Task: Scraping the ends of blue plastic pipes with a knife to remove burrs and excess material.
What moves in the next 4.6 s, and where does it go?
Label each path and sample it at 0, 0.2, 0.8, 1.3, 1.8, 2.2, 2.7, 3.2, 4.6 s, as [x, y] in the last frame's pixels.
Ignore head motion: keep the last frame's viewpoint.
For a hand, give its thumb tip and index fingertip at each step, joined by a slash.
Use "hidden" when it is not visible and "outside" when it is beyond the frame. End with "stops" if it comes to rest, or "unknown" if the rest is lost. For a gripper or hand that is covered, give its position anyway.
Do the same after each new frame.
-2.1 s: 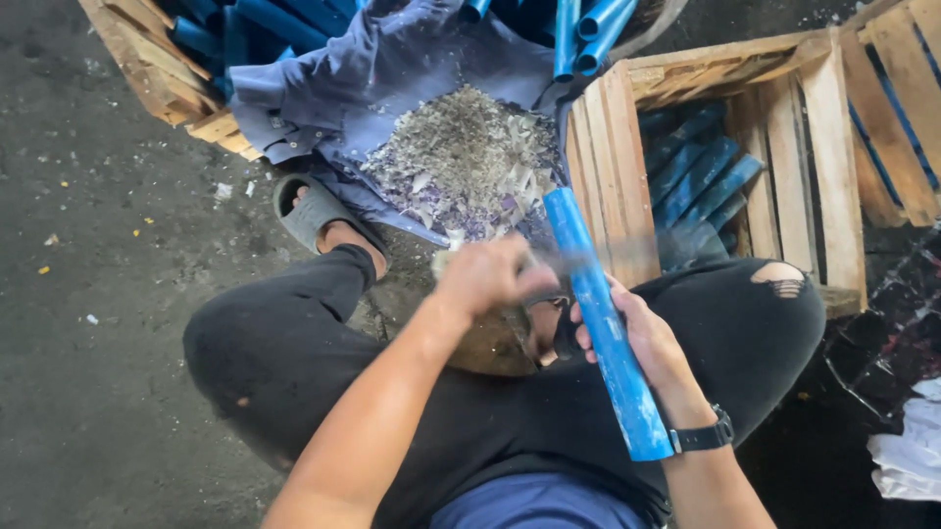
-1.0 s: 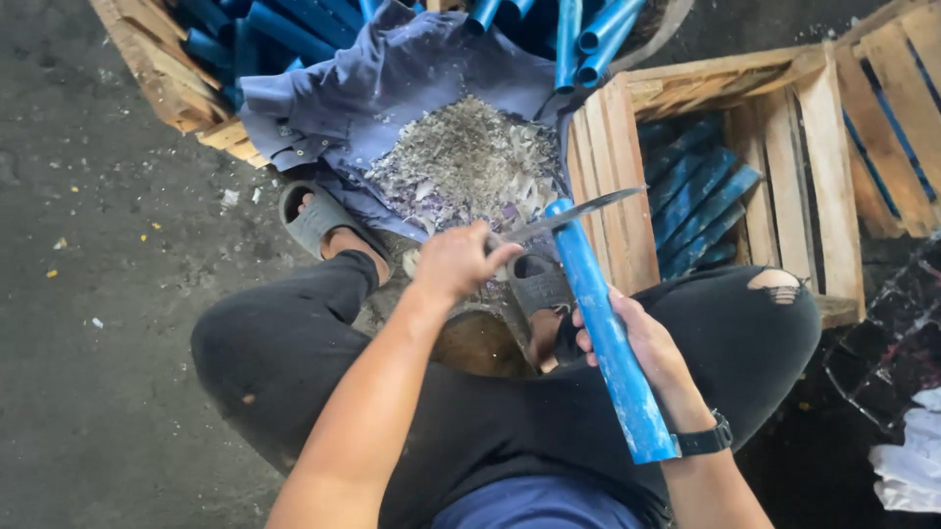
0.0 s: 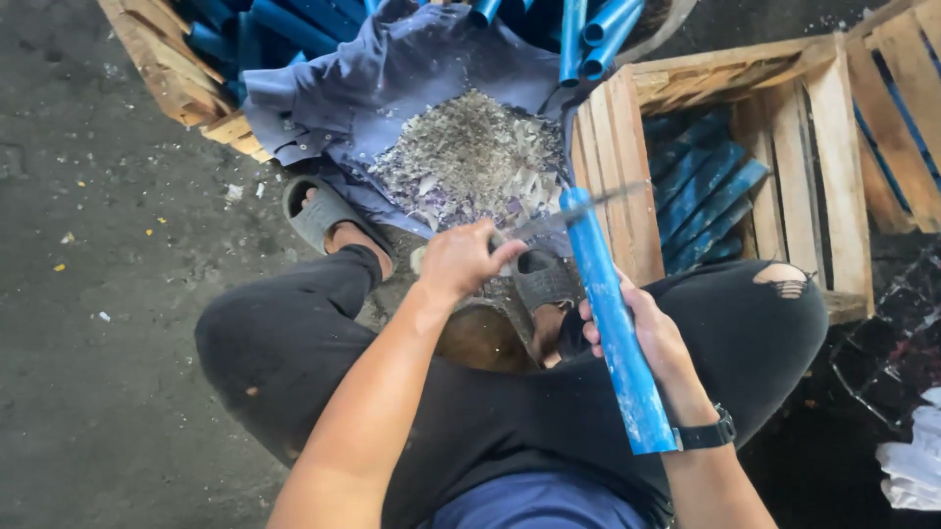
long steel knife: [562, 219] [565, 219] [535, 204] [532, 187] [619, 281] [553, 215] [561, 228] [601, 260] [531, 196]
left hand: [524, 247]/[487, 247] [530, 253]/[489, 249] [520, 236]/[485, 245] [503, 226]/[464, 232] [564, 307]/[529, 275] [522, 247]/[485, 247] [533, 250]/[497, 251] [556, 287]/[517, 265] [506, 229]/[468, 235]
right hand: [621, 285]/[598, 263] [621, 287]/[600, 262] [621, 288]/[596, 260] [623, 292]/[599, 261] [616, 279]/[584, 288] [613, 287]/[596, 271] stops

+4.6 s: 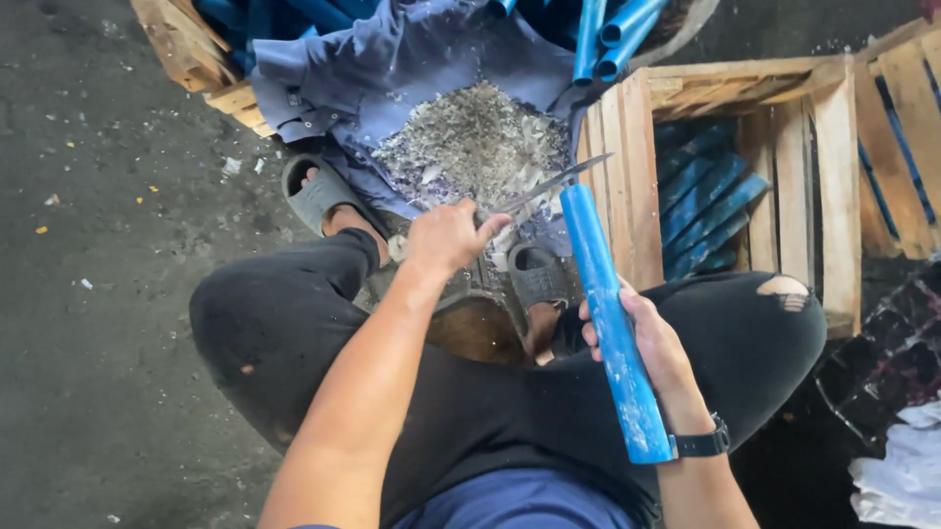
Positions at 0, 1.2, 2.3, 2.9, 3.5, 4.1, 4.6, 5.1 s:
long steel knife: [538, 190] [583, 229] [640, 304] [631, 297] [625, 290] [631, 312] [624, 277] [552, 202]
left hand: [511, 221]/[470, 225] [550, 258]/[512, 254] [572, 311]/[543, 274] [569, 305]/[532, 272] [566, 303]/[533, 266] [568, 313]/[540, 275] [565, 292]/[526, 261] [530, 233]/[496, 234]
right hand: [621, 291]/[593, 270] [605, 285]/[582, 284] [623, 278]/[591, 273] [637, 281]/[607, 272] [620, 291]/[597, 278] stops

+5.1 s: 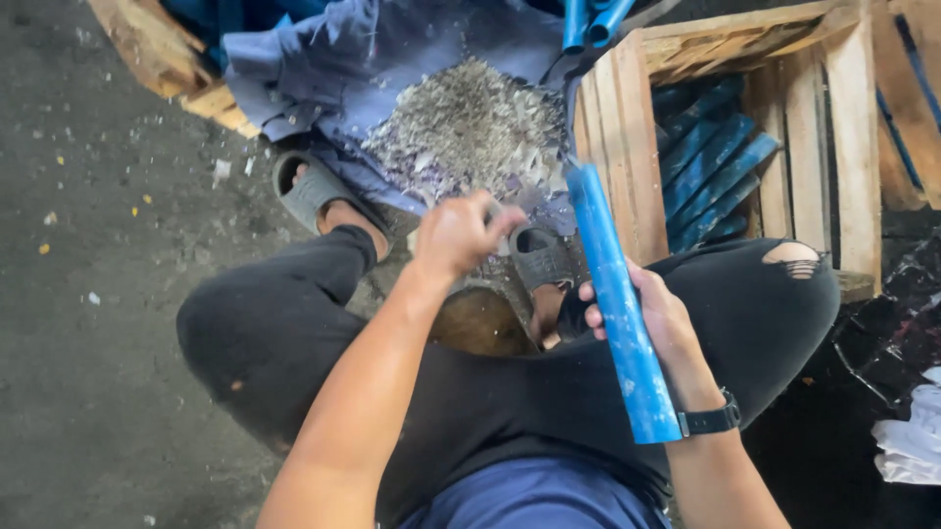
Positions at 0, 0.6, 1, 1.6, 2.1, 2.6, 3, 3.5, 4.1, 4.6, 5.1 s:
long steel knife: [547, 184] [586, 221] [545, 177] [550, 180] [557, 174] [545, 150] [528, 154] [463, 79] [465, 86] [491, 165] [510, 181]
blue plastic pipe: [620, 304] [621, 305] [621, 308] [624, 307] [631, 307] [626, 280] [589, 205] [540, 34] outside stops
left hand: [525, 219]/[492, 221] [549, 247]/[513, 238] [517, 208]/[478, 216] [527, 220]/[483, 228] [535, 213]/[494, 217] [514, 202]/[473, 199] [505, 205]/[467, 201] [471, 136]/[441, 159] [478, 126]/[437, 140] [490, 199]/[452, 200] [501, 210]/[467, 202]
right hand: [623, 267]/[590, 263] [627, 265]/[600, 247] [620, 268]/[592, 256] [624, 263]/[598, 242] [628, 258]/[582, 264] [637, 233]/[599, 233] [589, 154]/[567, 164] [527, 21]/outside outside [729, 213]/[728, 203] [686, 221]/[686, 233]

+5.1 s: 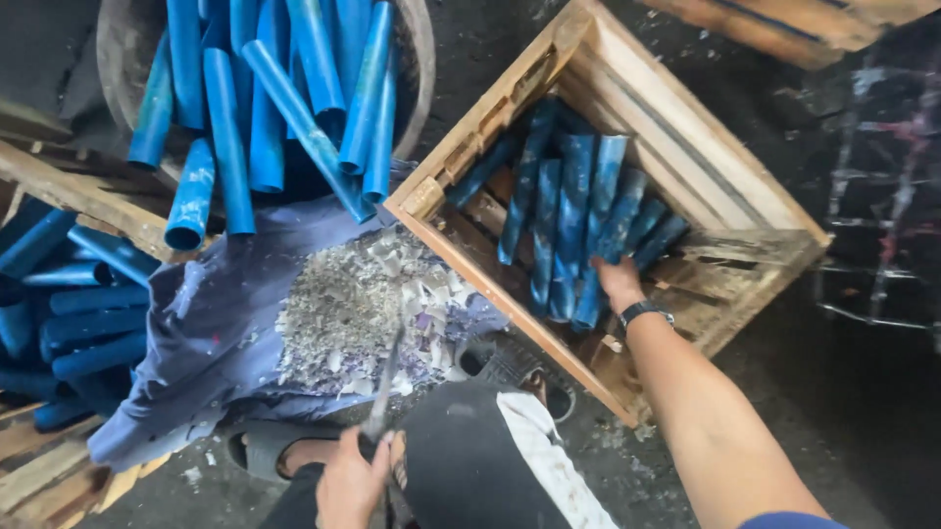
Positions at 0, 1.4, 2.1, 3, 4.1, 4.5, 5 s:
long steel knife: [385, 385] outside outside [403, 507] [446, 523] [397, 488] [433, 516]
blue plastic pipe: [617, 228] outside outside outside outside outside outside
left hand: [386, 437]/[361, 433] outside outside outside outside outside/[382, 518] outside
right hand: [593, 258]/[606, 259] outside outside outside outside outside outside

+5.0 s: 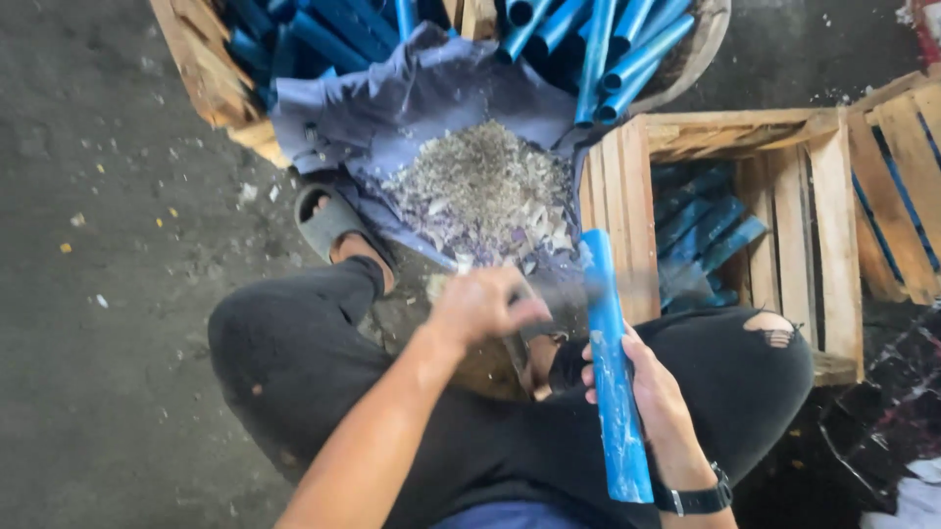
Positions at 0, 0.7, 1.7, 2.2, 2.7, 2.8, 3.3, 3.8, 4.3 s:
long steel knife: [588, 291] [598, 292] [612, 296] [585, 261] [582, 255] [621, 315] [548, 234] [568, 258] [620, 320]
left hand: [548, 313]/[519, 302] [550, 315]/[511, 299] [557, 320]/[522, 303] [542, 291]/[514, 287] [544, 289]/[506, 278] [558, 335]/[527, 304] [515, 278]/[476, 273] [536, 297]/[497, 284] [557, 333]/[524, 303]
right hand: [626, 335]/[597, 324] [627, 329]/[595, 338] [637, 328]/[600, 328] [632, 329]/[596, 332] [635, 331]/[605, 310] [633, 329]/[603, 313] [621, 337]/[592, 321] [629, 332]/[586, 345] [631, 328]/[592, 330]

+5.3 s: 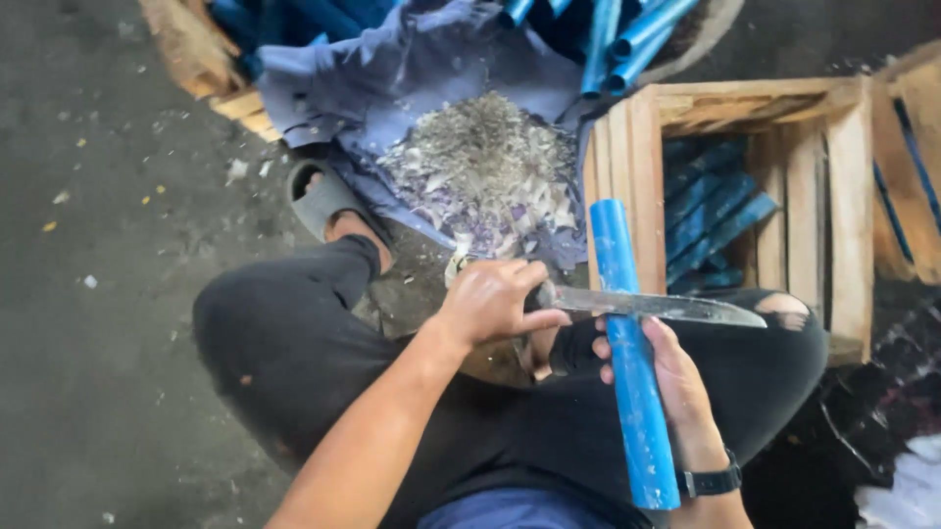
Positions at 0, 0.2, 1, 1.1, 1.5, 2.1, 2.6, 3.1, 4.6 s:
long steel knife: [635, 304] [598, 248] [634, 296] [584, 222] [583, 218] [598, 260] [612, 275] [590, 255] [544, 210]
blue plastic pipe: [632, 356] [633, 352] [634, 348] [632, 350] [636, 354] [628, 353] [641, 356] [633, 343] [611, 353]
left hand: [564, 312]/[528, 282] [552, 284]/[511, 264] [569, 309]/[531, 290] [540, 260]/[500, 246] [537, 261]/[495, 247] [558, 290]/[521, 282] [559, 302]/[520, 274] [562, 283]/[527, 274] [514, 246]/[482, 254]
right hand: [642, 308]/[602, 309] [647, 312]/[612, 300] [648, 307]/[607, 305] [646, 311]/[615, 298] [652, 311]/[607, 303] [643, 312]/[610, 291] [652, 304]/[605, 308] [649, 289]/[602, 298] [617, 310]/[575, 320]

